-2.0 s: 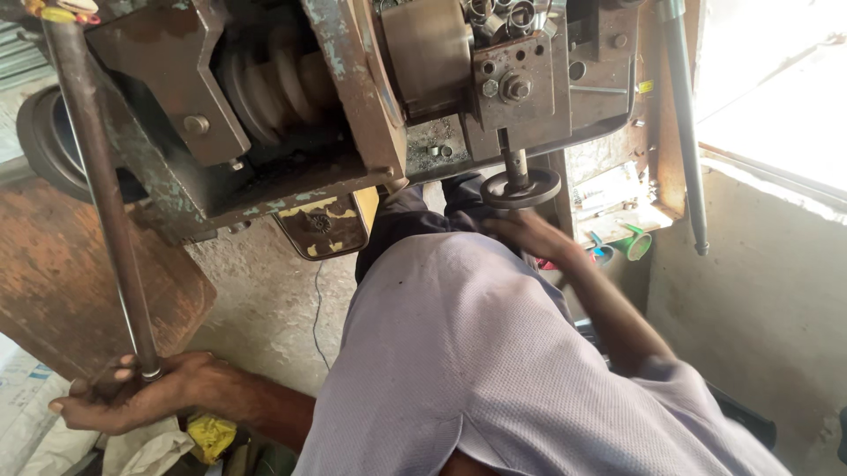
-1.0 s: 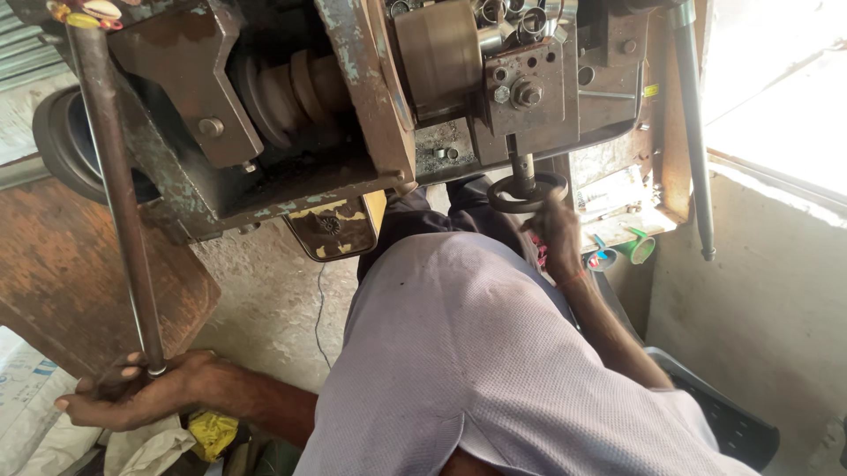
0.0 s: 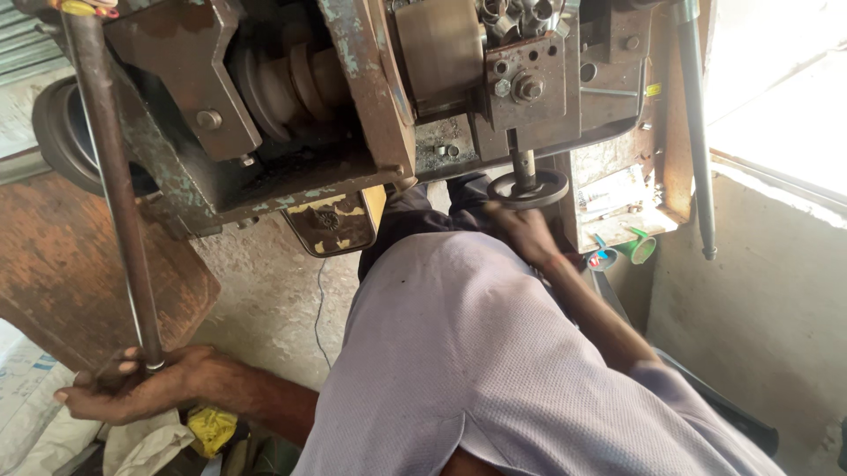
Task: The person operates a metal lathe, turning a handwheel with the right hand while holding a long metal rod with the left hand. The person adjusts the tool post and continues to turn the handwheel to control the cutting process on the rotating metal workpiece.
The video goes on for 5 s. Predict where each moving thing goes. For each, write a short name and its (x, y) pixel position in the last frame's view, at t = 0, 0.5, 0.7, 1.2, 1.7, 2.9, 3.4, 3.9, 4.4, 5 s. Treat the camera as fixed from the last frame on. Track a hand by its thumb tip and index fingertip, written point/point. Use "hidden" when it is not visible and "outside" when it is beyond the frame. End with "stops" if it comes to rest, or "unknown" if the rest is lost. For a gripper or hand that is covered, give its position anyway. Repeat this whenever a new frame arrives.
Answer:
left hand: (71, 402)/(93, 373) (67, 403)/(95, 370) (83, 398)/(108, 372) (68, 404)/(88, 371) (70, 404)/(97, 368) (85, 406)/(108, 371) (74, 403)/(104, 373) (77, 405)/(104, 372) (75, 402)/(113, 378) (77, 402)/(101, 373)
right hand: (505, 203)/(501, 215) (509, 214)/(508, 209) (526, 194)/(523, 185) (509, 196)/(505, 188) (593, 169)/(547, 181) (508, 204)/(507, 199) (543, 208)/(538, 189) (580, 174)/(551, 182) (579, 178)/(539, 193) (550, 204)/(538, 202)

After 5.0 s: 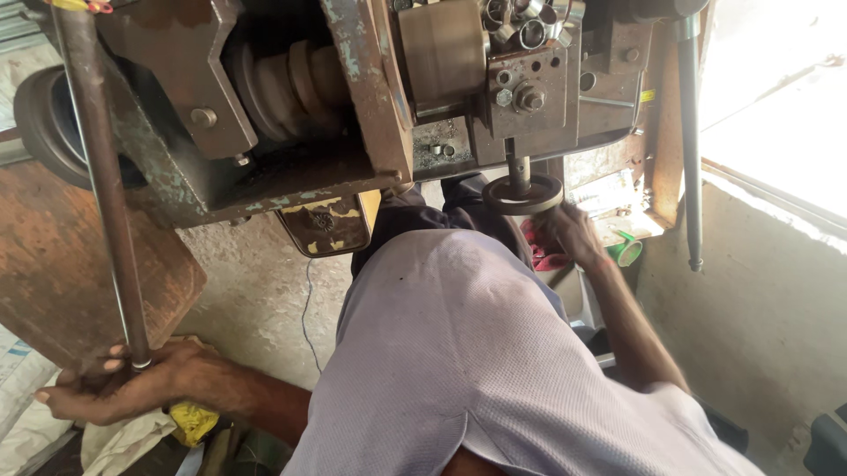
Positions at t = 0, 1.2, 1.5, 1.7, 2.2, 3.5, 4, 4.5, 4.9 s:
long steel lever rod: (109, 185) (186, 198) (211, 206) (217, 218) (232, 226) (217, 214) (172, 202) (159, 196) (152, 199)
pile of shiny metal rings: (528, 24) (528, 24) (528, 24) (538, 8) (537, 19) (529, 12) (518, 20) (520, 23) (517, 13)
left hand: (55, 402)/(81, 373) (261, 313)/(244, 294) (283, 304)/(284, 292) (286, 302)/(287, 298) (289, 298)/(284, 296) (283, 303)/(278, 296) (269, 309)/(262, 305) (258, 307)/(253, 306) (252, 305)/(251, 311)
right hand: (542, 211)/(530, 209) (568, 153)/(604, 112) (543, 112)/outside (544, 69)/outside (550, 49)/outside (544, 51)/outside (520, 65)/(548, 9) (520, 60)/(546, 31) (538, 36)/(545, 22)

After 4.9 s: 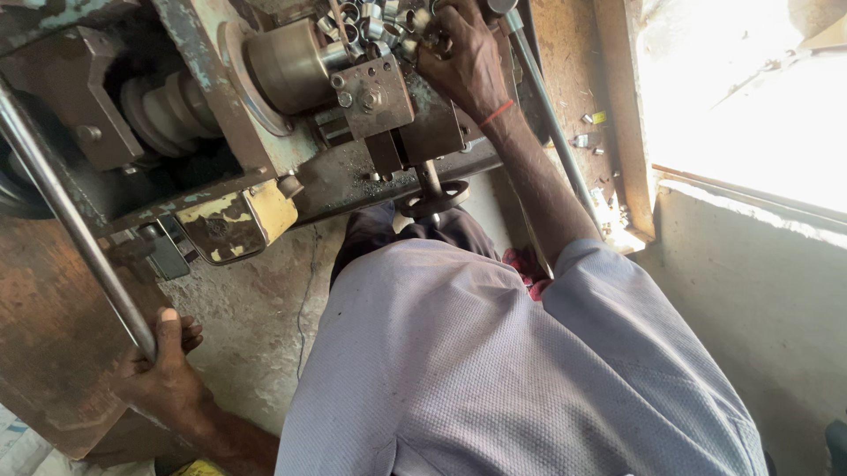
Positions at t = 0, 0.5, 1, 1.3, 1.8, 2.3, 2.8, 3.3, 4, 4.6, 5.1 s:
long steel lever rod: (66, 212) (81, 203) (125, 227) (136, 235) (139, 241) (143, 241) (136, 245) (134, 246) (97, 226) (80, 213) (77, 255)
left hand: (166, 311)/(170, 319) (181, 318)/(177, 318) (195, 316)/(183, 315) (200, 315)/(193, 315) (199, 316)/(192, 318) (197, 313)/(187, 310) (197, 320)/(186, 318) (194, 322)/(181, 317) (184, 329)/(170, 326) (175, 330)/(165, 325) (161, 335)/(155, 331)
right hand: (427, 52)/(429, 39) (409, 55)/outside (437, 56)/outside (405, 45)/outside (394, 48)/(376, 4) (395, 53)/(374, 16) (379, 54)/(356, 21) (375, 45)/(357, 17) (360, 46)/(354, 37) (361, 33)/(351, 31) (473, 123)/(471, 106)

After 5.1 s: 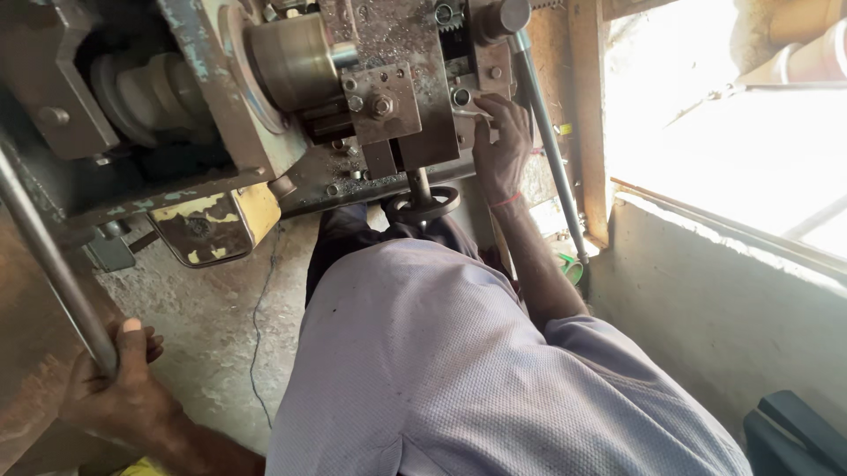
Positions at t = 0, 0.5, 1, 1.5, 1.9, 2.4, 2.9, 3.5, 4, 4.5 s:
long steel lever rod: (34, 238) (42, 250) (40, 230) (36, 228) (35, 228) (39, 229) (56, 248) (77, 224) (87, 225) (82, 198)
left hand: (135, 330)/(126, 325) (133, 331)/(134, 329) (140, 333)/(135, 327) (135, 331)/(130, 328) (133, 332)/(130, 329) (139, 333)/(130, 328) (139, 329)/(122, 329) (152, 323)/(133, 323) (151, 336)/(152, 321) (155, 344)/(165, 320)
right hand: (479, 117)/(479, 100) (460, 102)/(457, 86) (461, 59)/(455, 43) (435, 25)/outside (439, 50)/(458, 15) (438, 4)/outside (459, 50)/(477, 8) (436, 207)/(431, 199) (358, 130)/(344, 95) (305, 68)/(307, 42)

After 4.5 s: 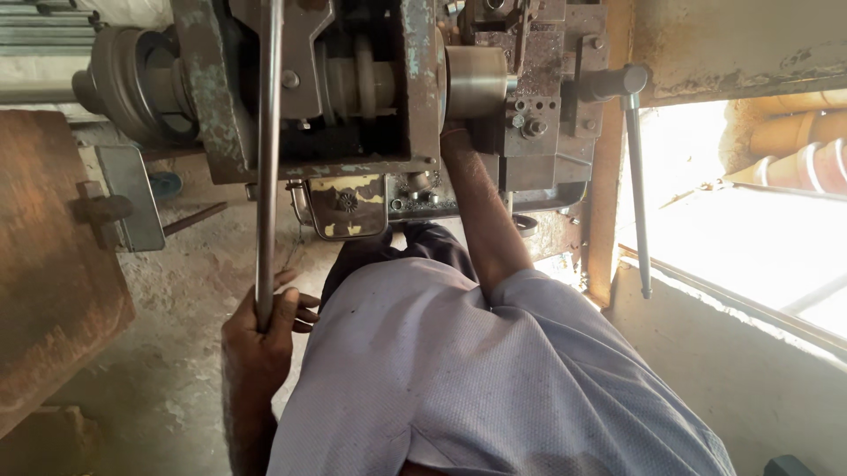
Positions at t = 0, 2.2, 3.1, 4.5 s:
long steel lever rod: (267, 145) (268, 155) (272, 140) (251, 202)
left hand: (292, 290)/(293, 273) (306, 296)/(302, 287) (318, 290)/(301, 267) (193, 323)/(185, 302)

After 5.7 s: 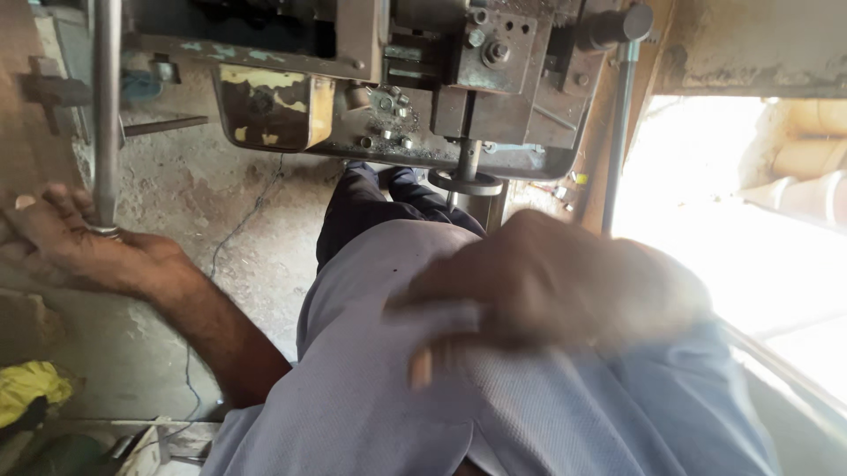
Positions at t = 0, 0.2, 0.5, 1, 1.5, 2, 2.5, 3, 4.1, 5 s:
black metal handwheel: (464, 181) (464, 181) (464, 181) (464, 181) (470, 186) (477, 184) (478, 173) (473, 180) (479, 166) (474, 179)
long steel lever rod: (106, 93) (145, 114) (153, 98) (93, 54) (80, 13) (59, 14) (53, 8) (55, 25) (62, 24) (51, 21)
left hand: (32, 209)/(11, 197) (55, 218)/(25, 212) (40, 204)/(30, 194) outside outside outside outside outside outside outside
right hand: (447, 335)/(422, 300) (464, 217)/(464, 215) (487, 257)/(493, 261) (478, 235)/(476, 231) (432, 190)/(441, 197) (420, 195)/(421, 208) (484, 223)/(471, 219) (488, 221)/(482, 217) (537, 201)/(492, 217) (441, 200)/(437, 212)

